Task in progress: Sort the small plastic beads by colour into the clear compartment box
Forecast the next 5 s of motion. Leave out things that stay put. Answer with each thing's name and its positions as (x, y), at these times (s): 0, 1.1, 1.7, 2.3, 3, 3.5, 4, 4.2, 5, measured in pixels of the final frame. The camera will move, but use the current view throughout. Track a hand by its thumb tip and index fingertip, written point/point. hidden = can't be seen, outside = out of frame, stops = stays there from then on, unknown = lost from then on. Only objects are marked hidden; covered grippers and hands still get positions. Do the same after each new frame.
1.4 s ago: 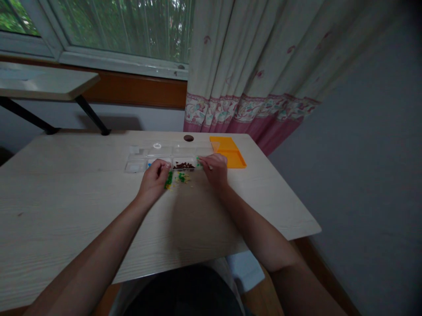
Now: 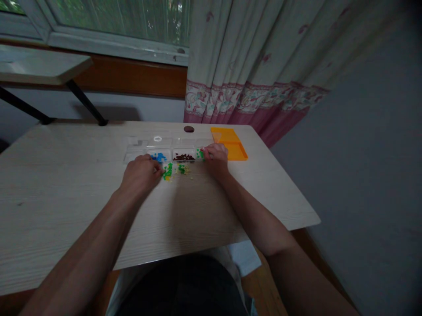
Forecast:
green plastic beads: (165, 171) hidden (176, 163) (180, 163) (197, 151) hidden hidden hidden hidden
left hand: (161, 169)/(158, 172) (175, 173)/(171, 174) (178, 162)/(175, 165) (182, 161)/(174, 161) (174, 158)/(171, 158) (167, 159)/(169, 156) (169, 161)/(173, 158) (169, 166)/(174, 165) (172, 173)/(170, 170)
right hand: (203, 148)/(202, 151) (202, 149)/(201, 152) (195, 153)/(195, 156) (183, 167)/(178, 164) (198, 152)/(196, 152) (204, 148)/(203, 149) stops

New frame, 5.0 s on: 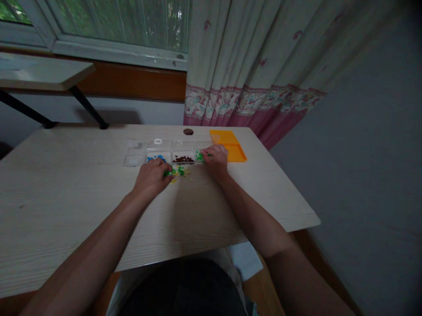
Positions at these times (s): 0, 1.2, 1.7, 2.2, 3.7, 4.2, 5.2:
green plastic beads: (167, 174) hidden hidden (174, 173) (173, 171) (181, 165) (198, 154)
left hand: (172, 175)/(170, 172) (175, 174)/(173, 173) (174, 173)/(172, 171) (177, 174)/(175, 171) (175, 173)/(171, 173) (175, 167)/(173, 171) (172, 162)/(170, 171)
right hand: (202, 151)/(201, 152) (201, 151)/(201, 152) (201, 151)/(201, 152) (201, 151)/(201, 153) (201, 151)/(201, 153) (192, 159)/(191, 159) (198, 155)/(198, 155)

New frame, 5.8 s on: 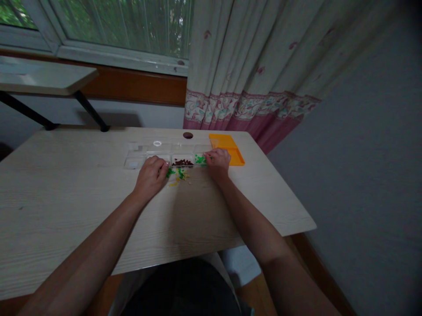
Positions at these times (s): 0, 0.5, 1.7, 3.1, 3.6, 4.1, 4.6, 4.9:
green plastic beads: hidden (168, 174) (174, 172) (178, 168) (206, 156) hidden hidden hidden
left hand: (169, 164)/(167, 172) (168, 167)/(167, 171) (174, 174)/(173, 174) (175, 164)/(174, 173) (167, 161)/(167, 172) (168, 163)/(169, 173) (168, 168)/(172, 166) (162, 175)/(167, 172)
right hand: (206, 153)/(205, 154) (204, 153)/(204, 155) (203, 154)/(203, 156) (182, 171)/(178, 170) (208, 152)/(206, 153) (209, 152)/(205, 152) (205, 153)/(201, 154) (202, 155)/(199, 156)

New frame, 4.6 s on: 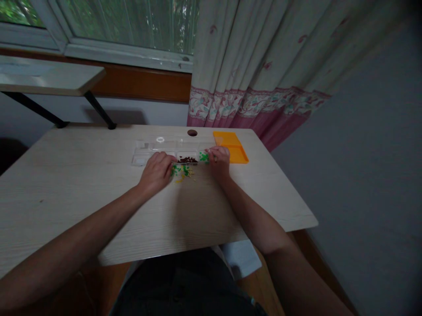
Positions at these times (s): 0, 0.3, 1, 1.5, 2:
left hand: (174, 166)/(177, 164) (168, 172)/(173, 170) (174, 177)/(170, 172) (173, 176)/(171, 175) (172, 169)/(171, 173)
right hand: (209, 151)/(205, 151) (206, 153)/(203, 154) (203, 154)/(200, 155) (203, 154)/(200, 156) (183, 172)/(180, 168)

